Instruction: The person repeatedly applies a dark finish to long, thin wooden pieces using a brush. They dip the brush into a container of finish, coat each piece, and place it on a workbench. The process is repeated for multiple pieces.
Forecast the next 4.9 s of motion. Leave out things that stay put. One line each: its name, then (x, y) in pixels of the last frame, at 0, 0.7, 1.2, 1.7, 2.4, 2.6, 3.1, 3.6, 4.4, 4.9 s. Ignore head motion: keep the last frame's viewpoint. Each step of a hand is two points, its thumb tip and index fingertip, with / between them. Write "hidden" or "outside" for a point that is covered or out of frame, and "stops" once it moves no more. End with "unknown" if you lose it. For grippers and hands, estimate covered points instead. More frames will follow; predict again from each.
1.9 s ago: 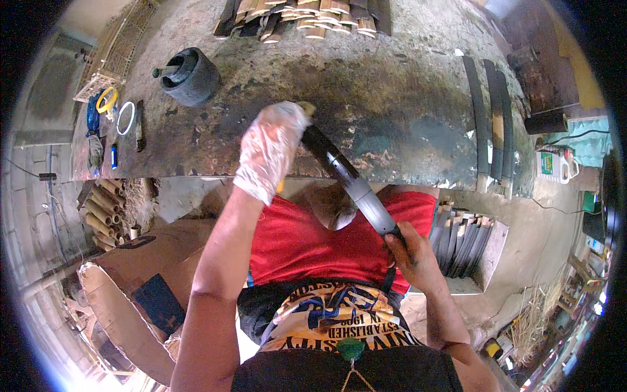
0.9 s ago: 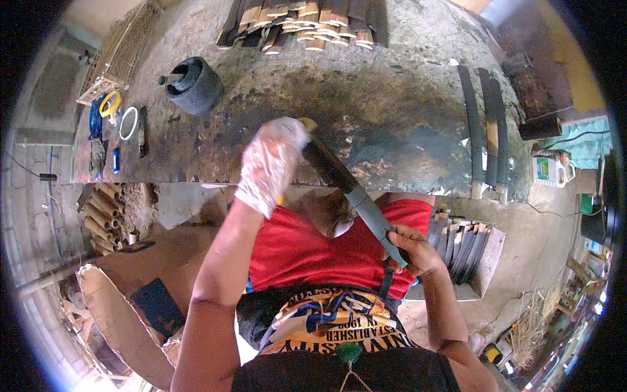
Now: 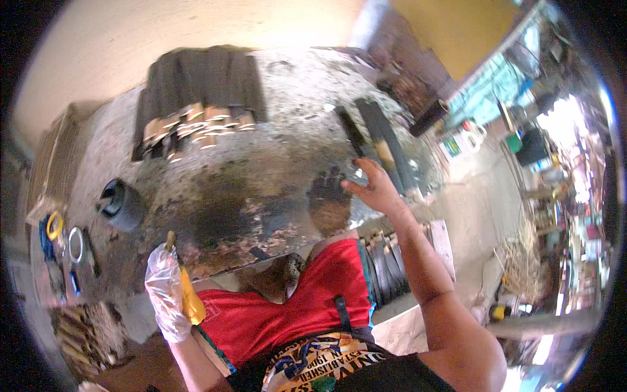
yellow cloth applicator: (189, 292) (161, 307) (159, 302) (162, 301) (151, 292) (157, 283) (182, 273) (183, 277) (167, 298) (179, 291)
small paintbrush: (104, 202) (110, 199) (115, 207) (114, 206) (119, 170) (142, 178) (183, 210) (158, 192) (103, 202) (103, 202)
dark wooden strip: hidden hidden hidden hidden hidden hidden hidden hidden (159, 87) (176, 81)
left hand: (174, 254)/(170, 244) (132, 282)/(133, 272) (140, 275)/(130, 263) (144, 281)/(133, 265) (127, 277)/(133, 273) (131, 261)/(138, 260) (160, 249)/(169, 242) (159, 249)/(170, 244) (139, 277)/(149, 271) (153, 266)/(168, 265)
right hand: (345, 183)/(358, 159) (119, 203)/(109, 188) (136, 202)/(118, 198) (130, 203)/(117, 193) (132, 151)/(137, 147) (164, 153)/(169, 154) (199, 193)/(199, 191) (177, 177)/(176, 165) (156, 125)/(165, 112) (187, 111)/(204, 101)

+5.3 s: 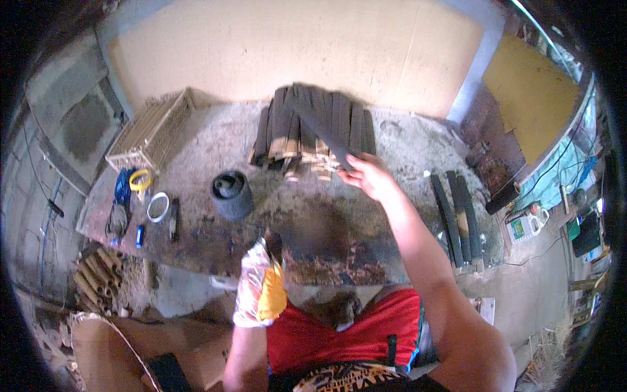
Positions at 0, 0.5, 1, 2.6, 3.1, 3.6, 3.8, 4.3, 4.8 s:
yellow cloth applicator: (272, 286) (320, 319) (288, 284) (347, 270) (283, 280) (268, 290) (268, 291) (293, 303) (294, 294)
dark wooden strip: (321, 132) (343, 286) (340, 285) (345, 289) (387, 241) (347, 248) (342, 244) (356, 288) (354, 290)
left hand: (254, 253)/(265, 246) (330, 290)/(336, 271) (302, 244)/(303, 238) (340, 282)/(342, 277) (287, 248)/(290, 235) (267, 252)/(261, 241) (267, 253)/(263, 243) (310, 272)/(310, 259) (316, 252)/(316, 247)
right hand: (349, 155)/(345, 158) (389, 319)/(378, 317) (390, 315)/(376, 317) (392, 321)/(383, 318) (443, 230)/(442, 222) (336, 218)/(346, 203) (361, 285)/(375, 252) (386, 334)/(389, 304) (391, 335)/(389, 308)

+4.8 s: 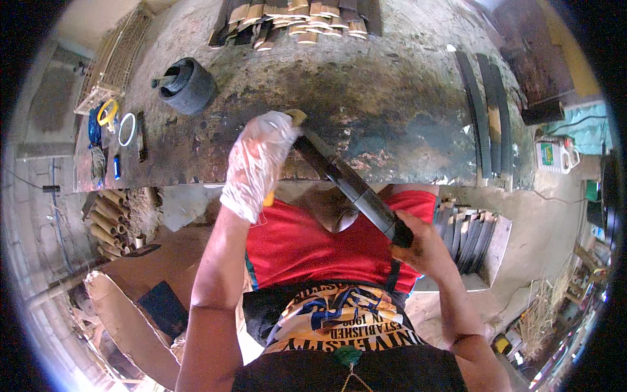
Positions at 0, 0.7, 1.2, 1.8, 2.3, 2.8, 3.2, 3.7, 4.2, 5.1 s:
yellow cloth applicator: (269, 196) (353, 162) (258, 178) (242, 179) (243, 180) (249, 176) (248, 184) (373, 202) (270, 176) (408, 216)
dark wooden strip: (353, 184) (359, 189) (399, 157) (490, 97) (492, 112) stops
dark wooden strip: hidden hidden hidden hidden outside (361, 2) (350, 145) (332, 170) (341, 180) (333, 162)
left hand: (295, 138)/(295, 131) (333, 169)/(339, 160) (258, 149)/(256, 124) (225, 147)/(234, 132) (238, 142)/(245, 141) (238, 143)/(244, 133) (240, 149)/(252, 147) (356, 217)/(361, 208) (290, 133)/(297, 116) (386, 225)/(385, 216)
right hand: (394, 250)/(395, 214) (391, 248)/(402, 211) (424, 227)/(442, 196) (478, 99)/(496, 91) (325, 13)/(344, 22) (378, 23)/(377, 22) (413, 210)/(406, 209) (401, 231)/(388, 235) (395, 236)/(389, 236) (394, 244)/(400, 236)

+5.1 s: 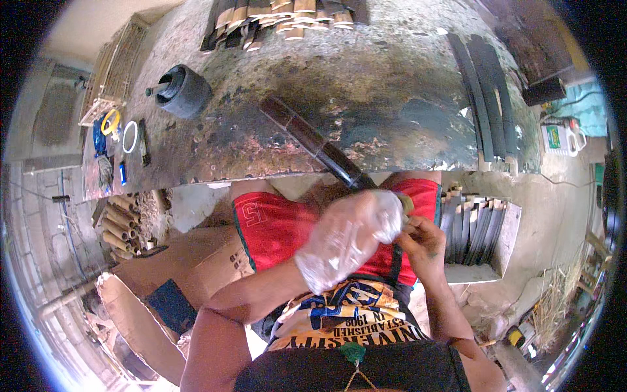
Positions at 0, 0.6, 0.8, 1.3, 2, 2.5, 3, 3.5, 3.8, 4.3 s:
yellow cloth applicator: (405, 204) (272, 180) (398, 209) (242, 143) (233, 169) (233, 172) (240, 172) (246, 172) (244, 167) (259, 196)
dark wooden strip: (328, 154) (344, 170) (327, 158) (333, 155) (387, 122) (481, 92) stops
dark wooden strip: hidden hidden hidden hidden hidden hidden hidden outside outside (328, 167)
left hand: (382, 214)/(382, 205) (288, 124)/(291, 110) (377, 215)/(377, 203) (242, 102)/(248, 93) (221, 146)/(223, 132) (215, 145)/(214, 133) (221, 144)/(211, 132) (228, 141)/(221, 132) (215, 144)/(218, 131) (248, 163)/(263, 149)
right hand: (395, 235)/(401, 227) (399, 226)/(398, 220) (406, 219)/(397, 220) (403, 213)/(397, 216) (448, 209)/(442, 202) (483, 181)/(475, 178) (414, 66)/(417, 65) (310, 9)/(328, 5) (355, 12)/(351, 14) (397, 221)/(387, 213)

